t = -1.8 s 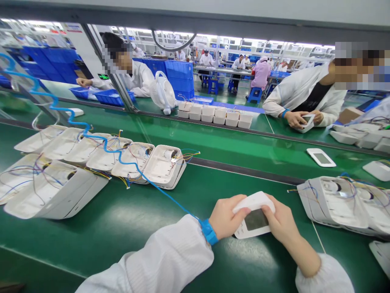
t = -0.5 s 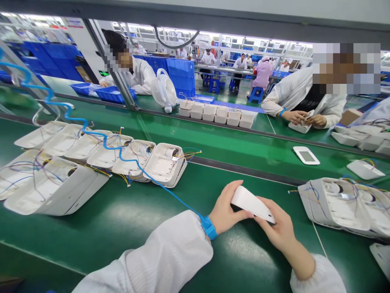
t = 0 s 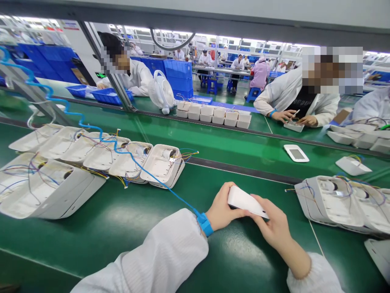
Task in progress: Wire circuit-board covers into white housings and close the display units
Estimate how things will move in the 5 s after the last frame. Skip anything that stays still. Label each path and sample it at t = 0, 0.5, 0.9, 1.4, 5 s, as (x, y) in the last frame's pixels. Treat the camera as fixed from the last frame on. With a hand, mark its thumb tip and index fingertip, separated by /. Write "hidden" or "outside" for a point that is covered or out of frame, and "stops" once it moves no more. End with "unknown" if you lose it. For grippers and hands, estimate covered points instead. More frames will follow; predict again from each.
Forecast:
assembled white display unit: (246, 202) (247, 201) (247, 202) (247, 203) (190, 130)
left hand: (253, 214)/(239, 190) (251, 213)/(238, 190) (252, 215)/(239, 191) (252, 214)/(239, 191) (179, 169)/(174, 175)

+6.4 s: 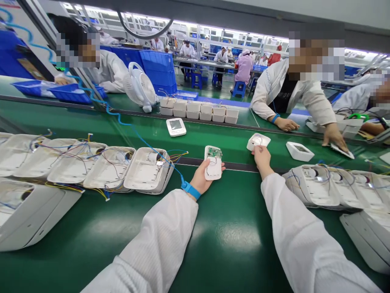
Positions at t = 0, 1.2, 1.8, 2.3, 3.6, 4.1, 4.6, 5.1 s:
white circuit-board display cover: (213, 163) (223, 195) (227, 198) (228, 198) (228, 200) (230, 202) (232, 207) (235, 206)
white housing with wires: (258, 142) (262, 222) (257, 221) stops
left hand: (211, 159)/(218, 159) (225, 201)/(233, 190) (228, 203)/(238, 192) (226, 204)/(238, 193) (229, 209)/(238, 194) (231, 212)/(242, 199) (238, 217)/(239, 203) (240, 216)/(245, 205)
right hand: (255, 148)/(256, 147) (247, 220)/(246, 225) (248, 203)/(251, 202) (247, 202)/(246, 196) (244, 203)/(247, 204) (246, 203)/(245, 204) (244, 205)/(247, 212) (246, 204)/(246, 209)

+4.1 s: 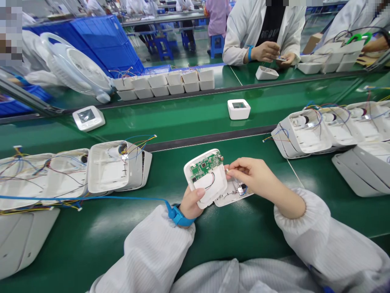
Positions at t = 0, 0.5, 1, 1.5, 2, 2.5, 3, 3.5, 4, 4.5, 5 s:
white circuit-board display cover: (206, 177) (214, 180) (215, 179) (216, 179) (216, 180) (218, 185) (217, 184) (225, 174) (224, 174) (217, 178) (212, 179)
left hand: (206, 188)/(221, 170) (219, 190)/(222, 174) (221, 188)/(227, 175) (221, 190)/(227, 177) (221, 190)/(226, 177) (219, 195)/(227, 177) (218, 191)/(228, 178) (206, 185)/(220, 172) (233, 195)/(220, 160) (224, 202)/(219, 164) (221, 205)/(217, 165)
right hand: (229, 172)/(229, 174) (225, 175)/(230, 181) (227, 174)/(228, 179) (228, 173)/(231, 175) (227, 174)/(231, 177) (225, 180)/(223, 159) (226, 177)/(226, 158) (230, 176)/(236, 169) (226, 182)/(221, 180) (232, 180)/(235, 183) (227, 180)/(229, 181)

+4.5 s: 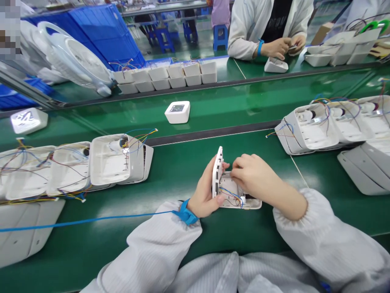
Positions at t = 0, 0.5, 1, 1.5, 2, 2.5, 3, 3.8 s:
white circuit-board display cover: (218, 173) (212, 174) (210, 169) (213, 170) (214, 170) (218, 171) stops
left hand: (224, 197)/(220, 159) (221, 200)/(218, 160) (217, 192)/(216, 159) (217, 192)/(221, 163) (221, 192)/(221, 160) (223, 192)/(220, 157) stops
right hand: (233, 176)/(235, 178) (228, 175)/(230, 177) (223, 173)/(223, 174) (223, 172)/(223, 173) (225, 172)/(223, 173) (223, 171)/(228, 175) (226, 173)/(229, 171) (232, 189)/(229, 192)

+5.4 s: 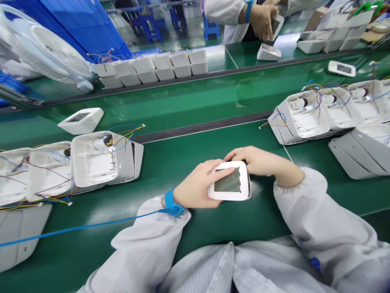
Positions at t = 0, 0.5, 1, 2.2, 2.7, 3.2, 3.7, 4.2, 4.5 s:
white circuit-board display cover: (229, 181) (229, 182) (220, 172) (198, 193) (193, 191) (192, 188) (190, 155) (180, 187) (183, 190)
white housing with wires: (244, 192) (236, 190) (226, 174) (206, 169) (200, 167) (195, 162) (194, 148) (180, 172) (181, 175)
left hand: (222, 198)/(235, 170) (233, 212)/(234, 164) (229, 186)/(224, 158) (216, 173)/(217, 161) (211, 169)/(214, 158) (208, 168)/(212, 158) (182, 155)/(189, 147) (217, 177)/(201, 147) (219, 177)/(204, 157)
right hand: (233, 168)/(229, 170) (218, 159)/(215, 156) (220, 150)/(223, 139) (220, 158)/(222, 155) (222, 154)/(220, 145) (219, 157)/(222, 152) (216, 164)/(213, 150) (216, 174)/(212, 156) (217, 173)/(210, 158)

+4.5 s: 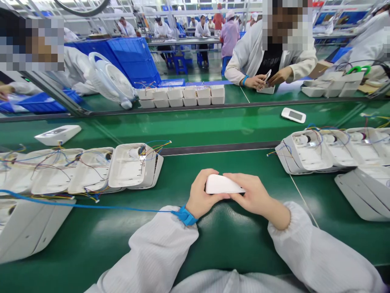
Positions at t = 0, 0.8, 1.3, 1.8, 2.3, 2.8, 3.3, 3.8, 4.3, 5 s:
white circuit-board display cover: (225, 192) (224, 193) (223, 183) (227, 168) (217, 120) stops
white housing with wires: (223, 183) (222, 184) (223, 173) (227, 172) (217, 125) stops
white circuit-board display cover: (293, 116) (293, 116) (293, 116) (293, 116) (293, 116) (293, 116) (293, 116) (293, 116) (245, 116) (233, 118)
left hand: (231, 195)/(218, 175) (228, 191)/(217, 172) (221, 183)/(213, 163) (224, 187)/(226, 178) (226, 190)/(229, 183) (223, 186)/(225, 171) (221, 183)/(224, 174) (222, 185)/(225, 177) (224, 188)/(227, 181) (228, 190)/(229, 186)
right hand: (229, 191)/(224, 177) (227, 191)/(223, 176) (230, 180)/(229, 164) (246, 156)/(246, 165) (238, 142)/(238, 140) (217, 172)/(215, 168) (218, 169)/(216, 168) (224, 156)/(223, 153) (238, 127)/(240, 127) (243, 128)/(241, 123)

